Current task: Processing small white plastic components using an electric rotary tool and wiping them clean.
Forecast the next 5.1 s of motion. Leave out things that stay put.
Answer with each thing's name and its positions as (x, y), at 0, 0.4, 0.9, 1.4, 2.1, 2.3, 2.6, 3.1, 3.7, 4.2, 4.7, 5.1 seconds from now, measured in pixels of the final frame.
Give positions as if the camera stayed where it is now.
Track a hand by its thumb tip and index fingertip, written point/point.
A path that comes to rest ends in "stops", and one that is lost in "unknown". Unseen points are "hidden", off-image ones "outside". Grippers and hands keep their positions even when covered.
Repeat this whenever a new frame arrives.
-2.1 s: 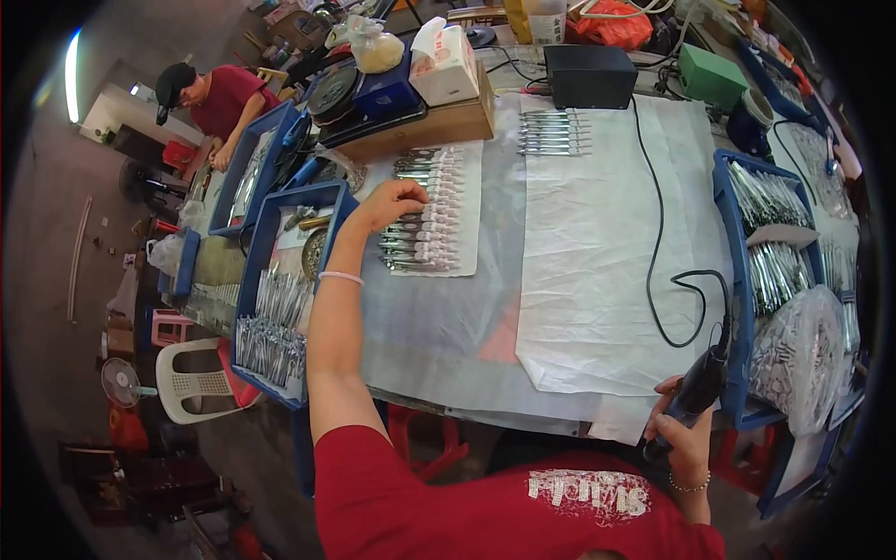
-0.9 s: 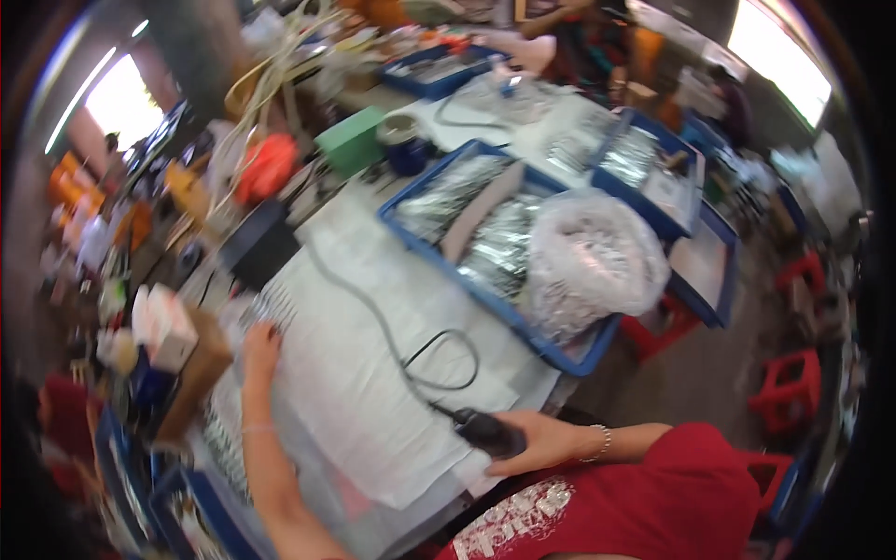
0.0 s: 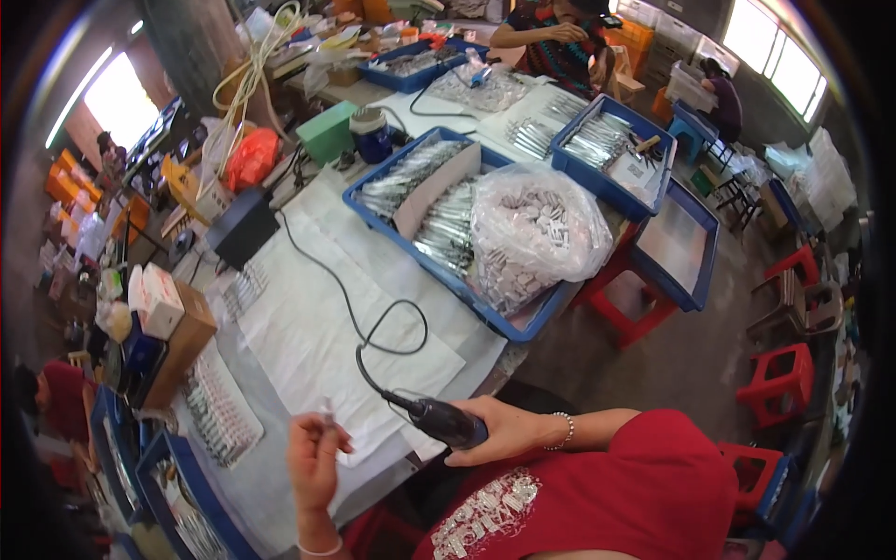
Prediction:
blue and black electric rotary tool: (448, 423) (504, 387) (477, 409) (476, 398) (479, 399) (479, 402) (479, 405) (477, 416) (466, 432) (444, 463) (426, 467) (419, 469)
metal compass with white plastic head: (326, 417) (435, 460) (446, 461) (433, 463) (453, 461) (459, 457) (454, 448) (453, 447) (453, 441) (453, 440) (454, 441) (462, 440)
left hand: (330, 428)/(326, 420) (439, 471)/(449, 465) (436, 459)/(462, 447) (425, 461)/(436, 440) (437, 462)/(472, 454) (442, 454)/(477, 450) (438, 444)/(464, 444) (438, 446)/(465, 444) (457, 444)/(472, 441) (458, 444)/(473, 445) (462, 443)/(474, 457) (467, 444)/(481, 455)
right hand: (452, 462)/(435, 431) (488, 439)/(470, 406) (476, 442)/(463, 416) (471, 434)/(460, 408) (473, 434)/(460, 409) (471, 435)/(459, 409) (473, 435)/(463, 411) (470, 450)/(458, 424) (482, 466)/(451, 411) (453, 498)/(432, 459) (431, 496)/(418, 461) (422, 495)/(414, 464)

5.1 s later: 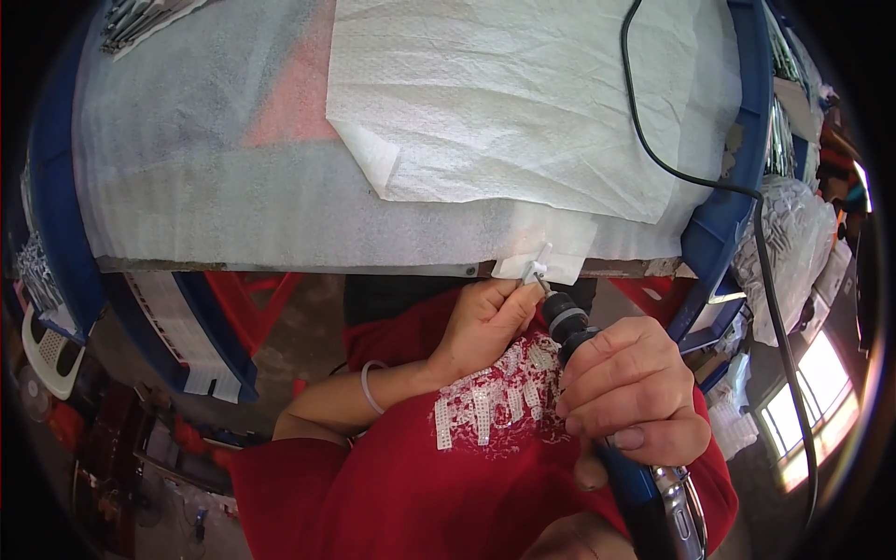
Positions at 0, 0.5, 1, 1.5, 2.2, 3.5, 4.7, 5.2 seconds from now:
blue and black electric rotary tool: (627, 459) (643, 441) (644, 444) (637, 456) (642, 446) (644, 441) (638, 223) (613, 92)
metal compass with white plastic head: (533, 274) (531, 271) (531, 272) (531, 274) (531, 271) (533, 270) (572, 318) (556, 306)
left hand: (534, 286)/(533, 317) (536, 284)/(540, 309) (535, 286)/(547, 301) (537, 286)/(546, 304) (537, 284)/(540, 312) (535, 285)/(544, 302) (567, 287)/(591, 335) (552, 270)/(581, 319)
right hand: (566, 472)/(626, 438) (590, 473)/(665, 436) (592, 473)/(665, 437) (582, 469)/(643, 428) (589, 484)/(662, 439) (595, 476)/(663, 427) (682, 307)/(650, 241) (655, 160)/(718, 125)

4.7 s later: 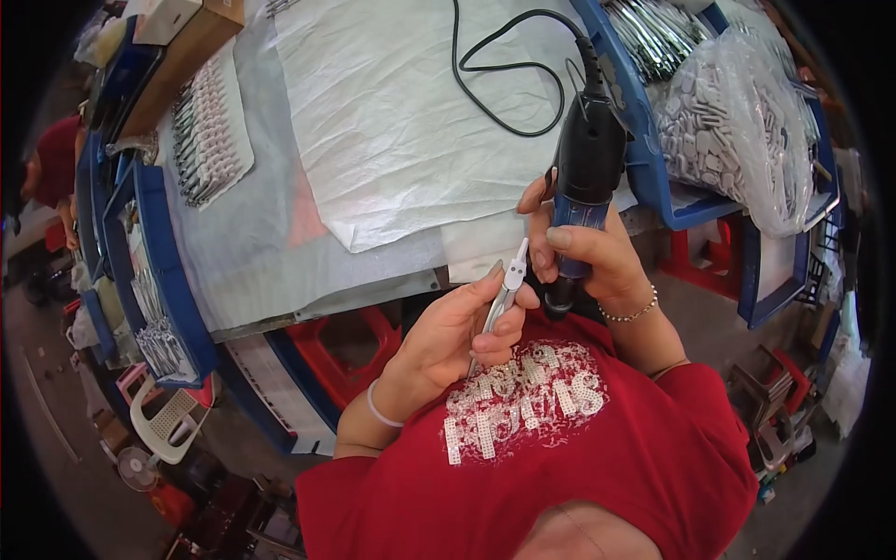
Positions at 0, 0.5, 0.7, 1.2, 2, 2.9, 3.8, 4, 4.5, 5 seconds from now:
blue and black electric rotary tool: (582, 199) (503, 112) (478, 101) (457, 117) (477, 115) stops
metal compass with white plastic head: (505, 291) (477, 283) (445, 284) (362, 275) (338, 284) (348, 313) (459, 364) (477, 354) (496, 335) (486, 329)
white paper tissue: hidden hidden hidden hidden (124, 13) hidden (422, 379) (455, 356) (504, 316) (503, 309)
left hand: (492, 269)/(531, 301) (462, 259)/(504, 288) (424, 266)/(469, 283) (357, 276)/(391, 268) (338, 293)/(364, 283) (349, 320)/(373, 310) (477, 364)/(485, 386) (491, 354)/(498, 375) (498, 355)/(508, 363) (490, 342)/(491, 353)
right hand: (554, 234)/(525, 203) (483, 149)/(513, 85) (471, 137)/(481, 83) (404, 125)/(385, 68) unknown

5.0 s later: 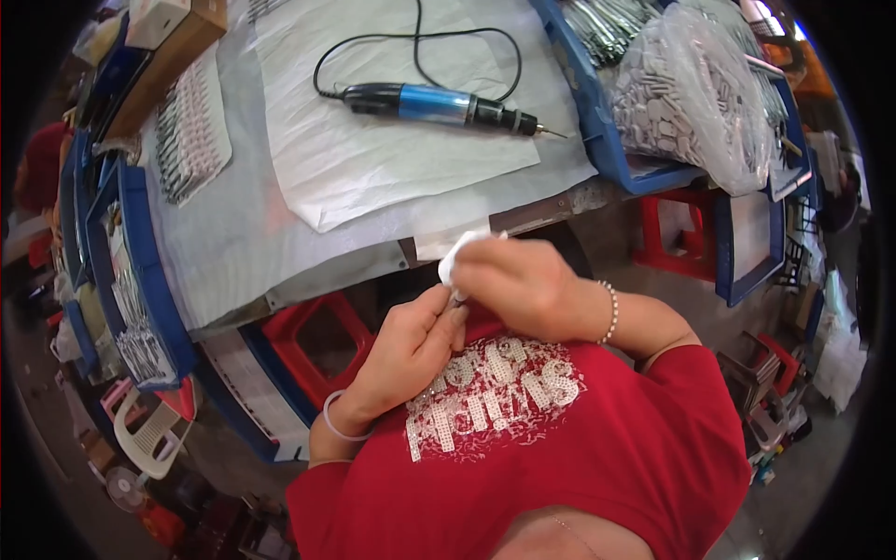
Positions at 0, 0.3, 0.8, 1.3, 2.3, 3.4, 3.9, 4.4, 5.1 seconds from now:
metal compass with white plastic head: (455, 300) (455, 294) (454, 286) (451, 288) (436, 291) (439, 280) hidden hidden (451, 288)
white paper tissue: (461, 255) (451, 257) (438, 245) (440, 237) (481, 210) (454, 229) (400, 261) (413, 249) (632, 155)
left hand: (459, 312)/(461, 324) (465, 307)/(464, 316) (458, 305)/(470, 306) (457, 298)/(465, 305) (435, 304)/(465, 302) (440, 293)/(466, 289) (443, 285)/(433, 256) (435, 287)/(430, 252) (446, 283)/(484, 293)
right hand: (474, 293)/(466, 275) (471, 299)/(461, 284) (473, 260)/(461, 245) (468, 277)/(450, 260) (504, 206)/(499, 191) (477, 194)/(461, 196) (453, 275)/(430, 265) (461, 250)/(446, 235) (657, 157)/(646, 139)

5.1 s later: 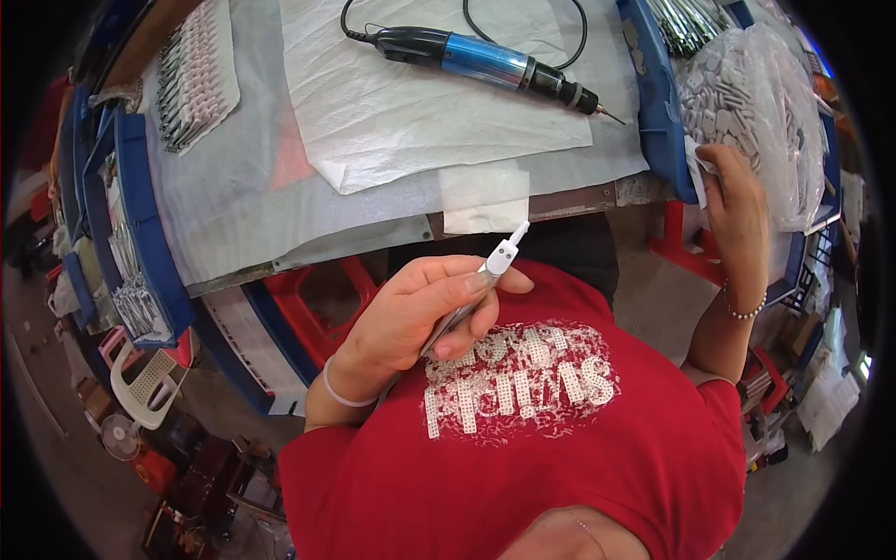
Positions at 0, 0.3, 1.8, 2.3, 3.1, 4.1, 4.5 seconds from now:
blue and black electric rotary tool: (484, 60) (484, 60) (581, 24) (683, 86) (715, 148) (672, 133) (705, 155)
metal compass with white plastic head: (484, 277) (481, 281) (394, 227) (414, 240) (173, 66) (193, 62) hidden
white paper tissue: (696, 168) hidden hidden hidden hidden hidden (714, 183)
left hand: (481, 271)/(518, 286) (479, 275)/(520, 285) (385, 232)/(427, 214) (407, 252)/(440, 233) (170, 73)/(168, 67) (185, 72)/(189, 64) (164, 64)/(165, 59)
right hand: (715, 173)/(709, 152) (695, 163)/(684, 148) (565, 74)/(591, 8) (713, 134)/(616, 20) (684, 224)/(667, 97) (622, 207)/(609, 96) (629, 242)/(608, 106)

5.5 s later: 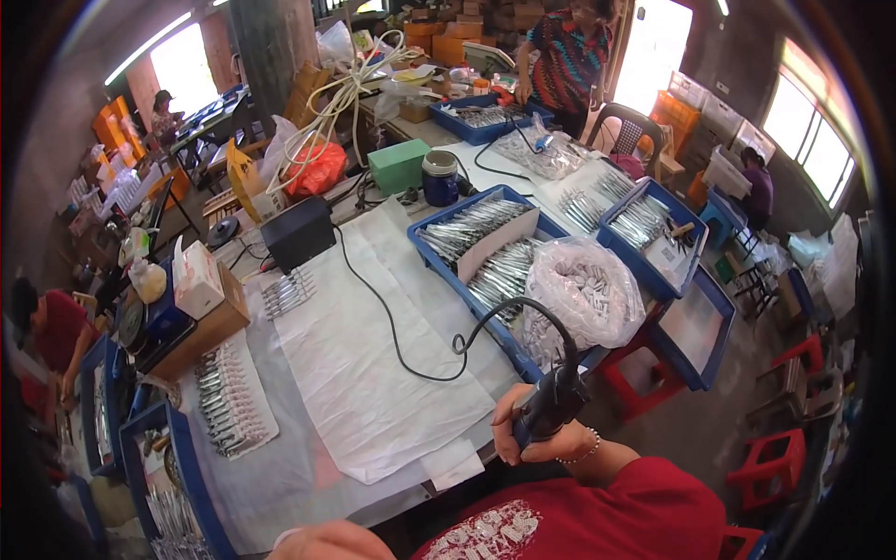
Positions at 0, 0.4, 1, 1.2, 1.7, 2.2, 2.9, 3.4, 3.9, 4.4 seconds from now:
blue and black electric rotary tool: (546, 409) (559, 421) (542, 383) (534, 386) (509, 400) (519, 416) (537, 448) (502, 447) (493, 444) (495, 445)
metal compass with white plastic head: (291, 305) (291, 305) (291, 305) (291, 305) (291, 305) (299, 307) (436, 500) (465, 497) (448, 501) (469, 497)
left hand: outside outside (291, 346)/(291, 342) (297, 316)/(296, 310) (293, 314)/(289, 307) (294, 315)/(290, 310) (428, 503)/(449, 497) (459, 494)/(482, 492) (439, 497)/(450, 479) (461, 496)/(486, 495)
right hand: (521, 463)/(496, 419) (537, 473)/(511, 430) (531, 427)/(505, 387) (519, 431)/(498, 392) (484, 437)/(462, 401) (499, 454)/(477, 421) (512, 494)/(498, 457) (494, 480)/(484, 454) (486, 472)/(478, 449) (486, 475)/(478, 451)

